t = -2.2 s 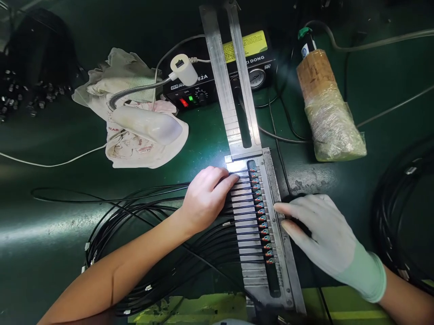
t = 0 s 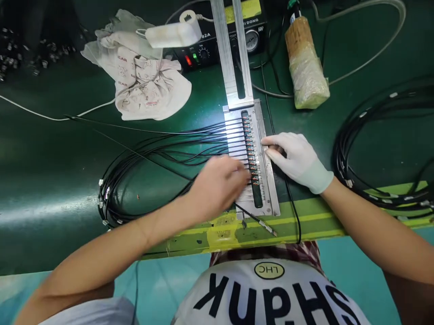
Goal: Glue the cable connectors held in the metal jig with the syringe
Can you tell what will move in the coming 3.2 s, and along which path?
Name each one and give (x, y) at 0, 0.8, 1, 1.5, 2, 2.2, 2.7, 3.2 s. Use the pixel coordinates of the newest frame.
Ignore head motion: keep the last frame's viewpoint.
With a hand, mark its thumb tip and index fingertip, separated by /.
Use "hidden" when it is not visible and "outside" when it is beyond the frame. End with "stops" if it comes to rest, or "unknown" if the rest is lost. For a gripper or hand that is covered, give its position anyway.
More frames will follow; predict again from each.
black cable with metal connector: (153, 162) (151, 167) (149, 167) (150, 175) stops
left hand: (244, 182)/(251, 175) (245, 193)/(250, 190) (219, 194)/(222, 187) (230, 200)/(242, 193) (233, 197)/(244, 190) (228, 199)/(241, 191) (239, 202)/(251, 190) (248, 201)/(259, 191)
right hand: (270, 150)/(263, 145) (268, 189)/(267, 188) (269, 184)/(268, 187) (271, 168)/(264, 166) (270, 165)/(263, 165) stops

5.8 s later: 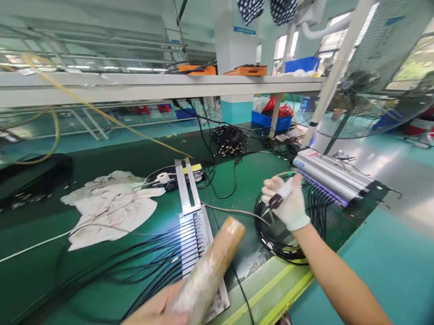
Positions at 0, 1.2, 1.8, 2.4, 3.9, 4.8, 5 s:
black glue syringe with white label and green cap: (282, 193) (247, 148) (208, 212) (210, 204) (202, 209) stops
right hand: (294, 181)/(274, 188) (238, 151)/(241, 152) (208, 209)/(206, 212) (211, 202)/(207, 204) (200, 220)/(201, 212) stops

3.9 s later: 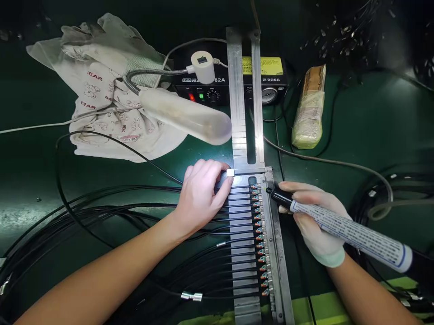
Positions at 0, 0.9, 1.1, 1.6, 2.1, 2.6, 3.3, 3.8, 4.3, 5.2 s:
right hand: (289, 214)/(298, 201) (285, 211)/(290, 197) (284, 211)/(289, 197) (285, 214)/(289, 200) (285, 212)/(290, 197) (283, 209)/(289, 196) (286, 218)/(290, 202) stops

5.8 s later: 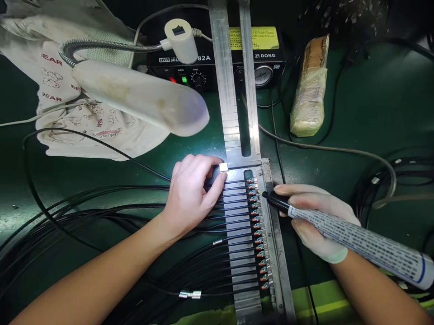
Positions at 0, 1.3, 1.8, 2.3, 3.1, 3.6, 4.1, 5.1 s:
black glue syringe with white label and green cap: (344, 233) (346, 237) (347, 240) (348, 242) (345, 237) (347, 236) (346, 236) (353, 248)
right hand: (285, 218)/(290, 201) (287, 223)/(290, 206) (287, 226)/(291, 209) (287, 226)/(291, 209) (287, 222)/(290, 207) (287, 222)/(290, 206) (286, 224)/(291, 205) (289, 233)/(294, 215)

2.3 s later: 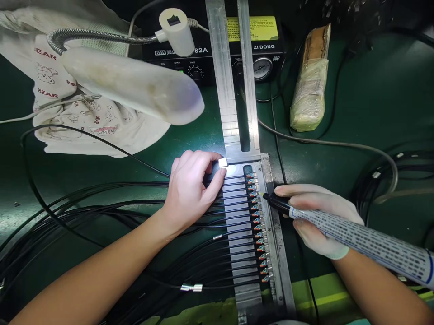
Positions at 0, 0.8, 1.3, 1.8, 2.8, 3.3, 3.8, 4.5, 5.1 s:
black glue syringe with white label and green cap: (347, 234) (345, 229) (347, 229) (346, 228) (352, 240) stops

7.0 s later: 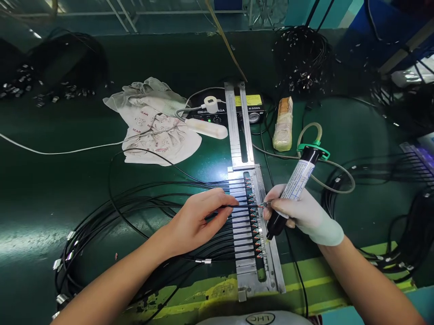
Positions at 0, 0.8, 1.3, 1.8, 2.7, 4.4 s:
black glue syringe with white label and green cap: (293, 188) (279, 195) (301, 184) (377, 152) (412, 128) (294, 146)
plastic-wrapped cardboard holder: (283, 125) (283, 125) (283, 125) (286, 122) (299, 174) (308, 202)
left hand: (228, 213)/(239, 208) (232, 206)/(240, 207) (225, 168)/(228, 169) (301, 147)/(294, 131) (275, 224)/(295, 196) (149, 151)/(147, 147)
right hand: (270, 202)/(267, 204) (265, 204)/(259, 211) (291, 188)/(284, 198) (399, 140)/(383, 150) (424, 121)/(384, 141) unknown

